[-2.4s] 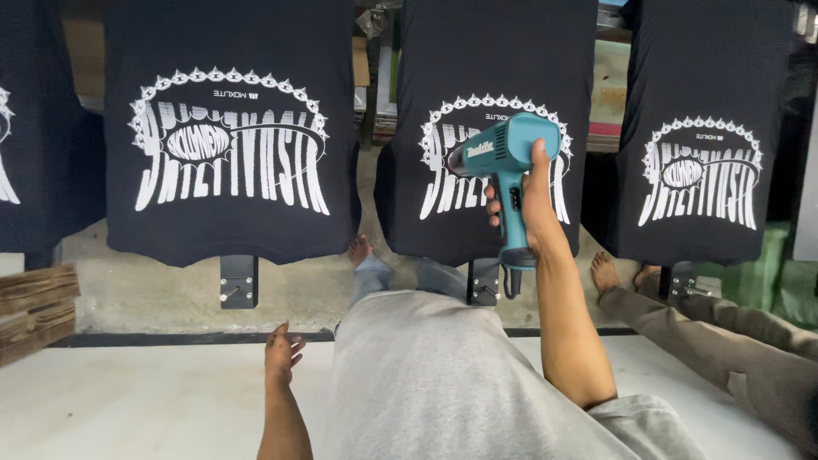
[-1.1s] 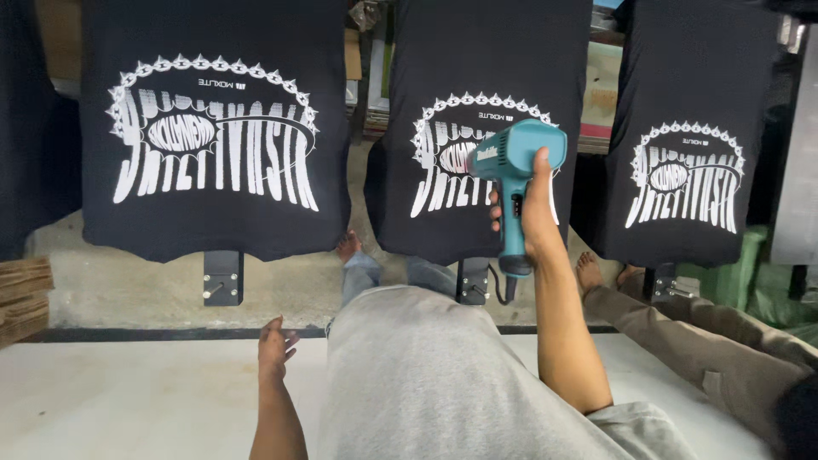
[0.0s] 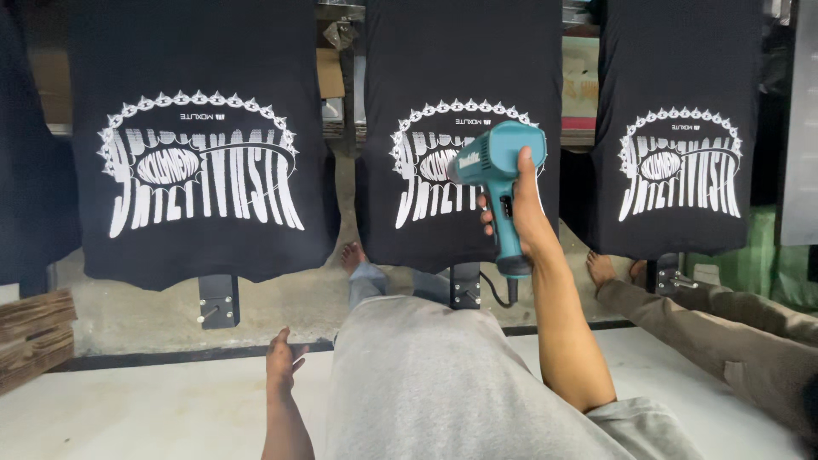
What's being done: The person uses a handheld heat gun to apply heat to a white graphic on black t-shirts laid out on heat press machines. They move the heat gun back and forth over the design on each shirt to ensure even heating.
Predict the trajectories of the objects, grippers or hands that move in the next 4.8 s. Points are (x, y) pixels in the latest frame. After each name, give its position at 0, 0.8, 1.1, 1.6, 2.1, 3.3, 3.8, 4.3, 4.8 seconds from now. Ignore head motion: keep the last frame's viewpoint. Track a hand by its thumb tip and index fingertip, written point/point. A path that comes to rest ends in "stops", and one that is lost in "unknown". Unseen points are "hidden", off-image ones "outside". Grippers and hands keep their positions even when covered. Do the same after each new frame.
teal Makita heat gun: (501, 174) (510, 168) (512, 160) (483, 130) (491, 142) (473, 215) (482, 226) (487, 202) (496, 220)
right hand: (529, 154)/(477, 188) (543, 147)/(491, 191) (543, 140)/(493, 181) (520, 107)/(468, 158) (526, 123)/(467, 157) (492, 204)/(458, 243) (511, 213)/(462, 253) (517, 191)/(464, 226) (527, 204)/(472, 239)

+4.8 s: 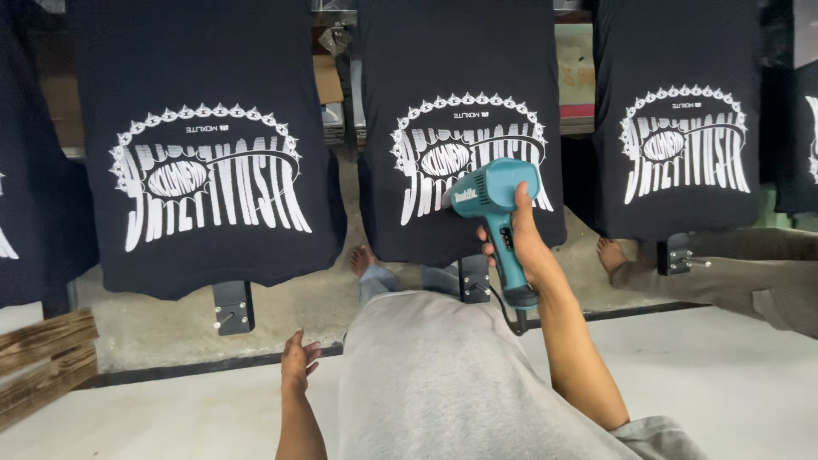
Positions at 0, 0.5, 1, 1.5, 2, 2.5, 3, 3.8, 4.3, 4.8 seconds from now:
teal Makita heat gun: (497, 207) (493, 201) (512, 189) (533, 200) (532, 176) (536, 200) (528, 166) (544, 193) (541, 162) (541, 184)
left hand: (300, 339)/(304, 339) (303, 340)/(307, 341) (311, 334)/(314, 337) (308, 348)/(312, 355) (306, 334)/(309, 338) (307, 331)/(312, 335) (310, 345)/(314, 349) (310, 334)/(316, 337) (308, 347)/(311, 349) (307, 339)/(313, 342)
right hand: (526, 188)/(475, 228) (520, 186)/(481, 236) (528, 177)/(493, 209) (561, 188)/(516, 228) (568, 163)/(508, 203) (567, 186)/(510, 219) (567, 150)/(507, 187) (577, 181)/(519, 212) (578, 146)/(523, 187) (578, 171)/(517, 207)

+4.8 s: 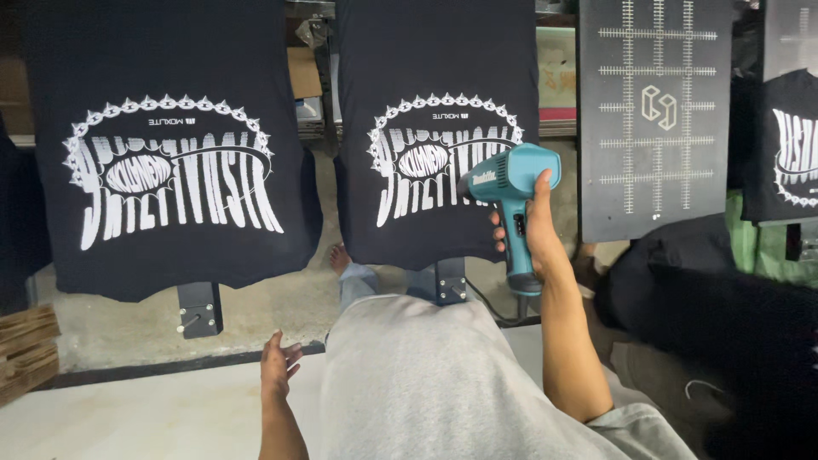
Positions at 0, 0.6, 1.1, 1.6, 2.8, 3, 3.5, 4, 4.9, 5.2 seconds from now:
teal Makita heat gun: (515, 190) (528, 193) (529, 174) (532, 196) (560, 166) (566, 178) (579, 212) (583, 198) (575, 208) (594, 208)
right hand: (552, 178)/(491, 213) (562, 184)/(507, 215) (567, 162)/(508, 194) (567, 185)/(510, 218) (603, 155)/(533, 184) (605, 166)/(538, 199) (608, 201)/(547, 235) (610, 184)/(555, 226) (603, 197)/(551, 236) (629, 198)/(565, 233)

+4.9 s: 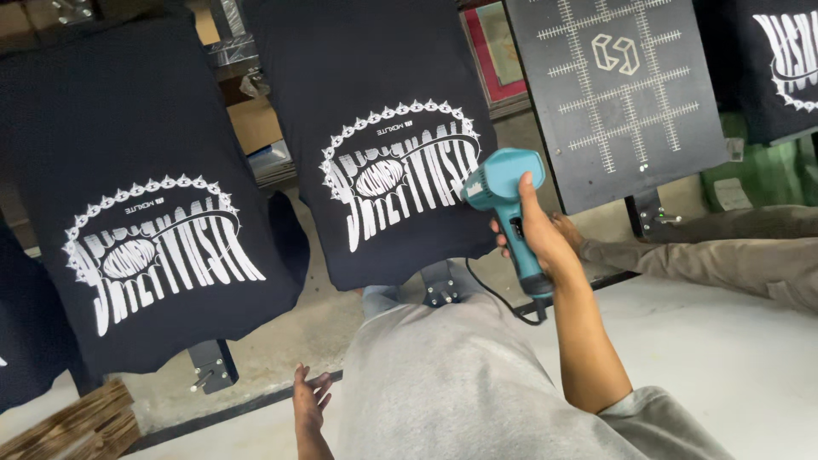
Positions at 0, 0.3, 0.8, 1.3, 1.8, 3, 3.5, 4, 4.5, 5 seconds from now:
teal Makita heat gun: (506, 195) (525, 191) (502, 150) (505, 170) (541, 195) (525, 181) (514, 164) (514, 142) (512, 133) (497, 114)
right hand: (528, 179)/(492, 229) (555, 173)/(507, 222) (531, 131)/(482, 177) (532, 149)/(485, 193) (576, 183)/(520, 219) (561, 163)/(508, 207) (544, 146)/(497, 190) (544, 125)/(493, 163) (545, 117)/(496, 167) (530, 96)/(480, 142)

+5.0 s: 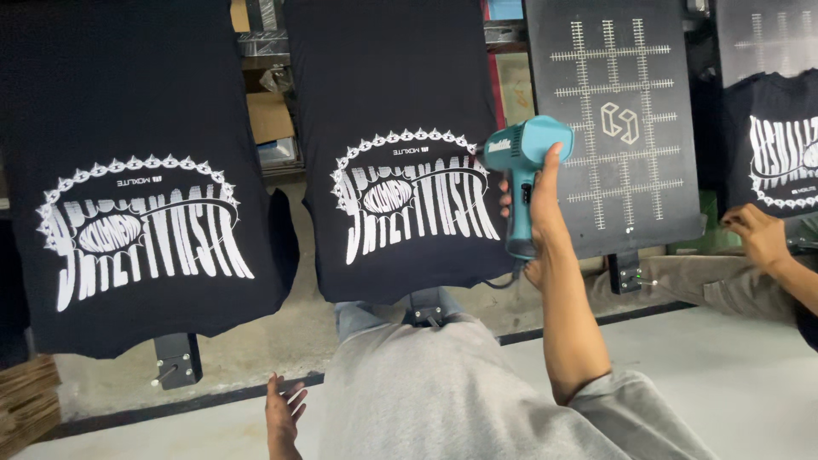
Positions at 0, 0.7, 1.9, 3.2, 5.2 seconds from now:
teal Makita heat gun: (528, 162) (527, 193) (525, 182) (508, 170) (497, 196)
left hand: (272, 383)/(285, 384) (274, 388)/(286, 387) (407, 305)/(363, 261) (402, 320)/(359, 265) unknown
right hand: (563, 152)/(505, 184) (561, 181)/(503, 215) (552, 169)/(498, 206) (537, 155)/(486, 196) (527, 181)/(477, 212)

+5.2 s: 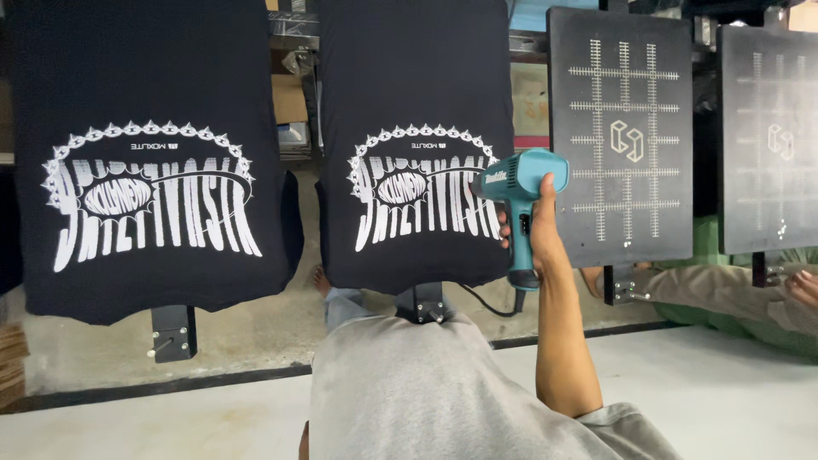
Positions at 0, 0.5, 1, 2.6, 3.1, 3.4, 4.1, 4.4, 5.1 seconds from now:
teal Makita heat gun: (523, 193) (515, 160) (507, 175) (489, 163) (490, 185) (485, 205) (482, 178) (461, 175) (465, 207)
right hand: (555, 181)/(500, 208) (543, 147)/(492, 178) (534, 162)/(484, 197) (517, 151)/(468, 194) (513, 174)/(471, 207) (512, 192)/(471, 230) (505, 165)/(463, 204) (488, 161)/(444, 195) (484, 197)/(453, 236)

